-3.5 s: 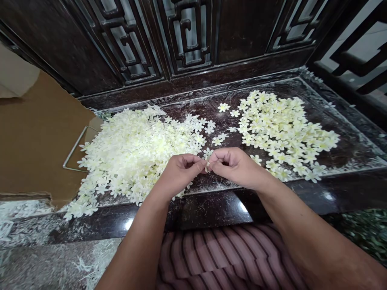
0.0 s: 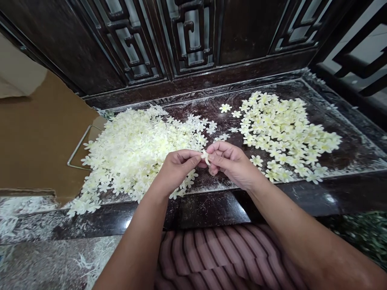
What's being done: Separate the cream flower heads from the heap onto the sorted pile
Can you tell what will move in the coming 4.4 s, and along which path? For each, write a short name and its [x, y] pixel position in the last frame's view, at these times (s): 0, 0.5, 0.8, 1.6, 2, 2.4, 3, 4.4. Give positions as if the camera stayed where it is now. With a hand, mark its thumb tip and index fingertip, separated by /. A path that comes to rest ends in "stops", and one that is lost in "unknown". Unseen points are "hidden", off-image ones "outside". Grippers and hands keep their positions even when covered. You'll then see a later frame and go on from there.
right hand: [207, 157]/[208, 155] [206, 155]/[209, 155] [201, 158]/[207, 156] [202, 159]/[208, 158] [198, 160]/[209, 158] [205, 163]/[207, 163] [209, 165]/[210, 166] [198, 160]/[209, 164]

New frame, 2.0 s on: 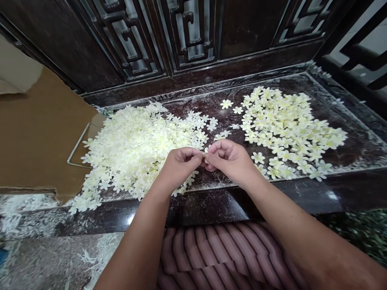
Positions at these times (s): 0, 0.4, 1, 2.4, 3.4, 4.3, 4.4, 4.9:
right hand: [198, 157]/[209, 155] [205, 160]/[207, 161] [209, 162]/[210, 164] [198, 157]/[210, 162] [206, 153]/[210, 155] [208, 151]/[213, 156] stops

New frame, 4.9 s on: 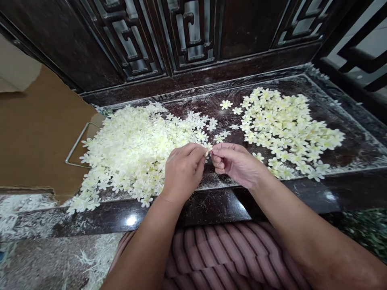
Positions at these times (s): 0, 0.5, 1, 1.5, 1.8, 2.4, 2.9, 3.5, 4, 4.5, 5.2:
small cream flower head: [209, 151] [209, 151] [209, 151] [211, 152] [211, 151] [203, 152] [206, 154] [200, 148] [204, 153] stops
left hand: [203, 155]/[207, 154] [203, 155]/[207, 155] [202, 155]/[207, 156] [204, 156]/[209, 157] [210, 157]/[212, 158] [204, 155]/[205, 158] [208, 156]/[208, 158] [199, 151]/[198, 155] [203, 158]/[202, 159] [207, 155]/[203, 157] [199, 156]/[201, 156]
right hand: [210, 152]/[214, 154] [209, 153]/[214, 154] [210, 153]/[214, 154] [212, 155]/[218, 155] [214, 154]/[219, 153] [201, 156]/[211, 163] [204, 154]/[215, 162] [204, 148]/[210, 154] [210, 158]/[210, 166] [208, 155]/[209, 164] [204, 154]/[211, 160]

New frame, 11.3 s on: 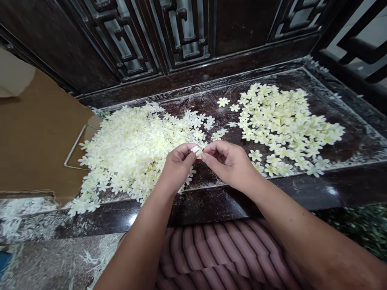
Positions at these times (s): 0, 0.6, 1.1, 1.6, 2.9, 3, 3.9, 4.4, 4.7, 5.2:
right hand: [200, 157]/[203, 159] [206, 154]/[208, 163] [208, 158]/[208, 162] [204, 155]/[201, 159] [199, 158]/[201, 160] [200, 157]/[201, 159] [194, 159]/[200, 159] [200, 158]/[203, 162] stops

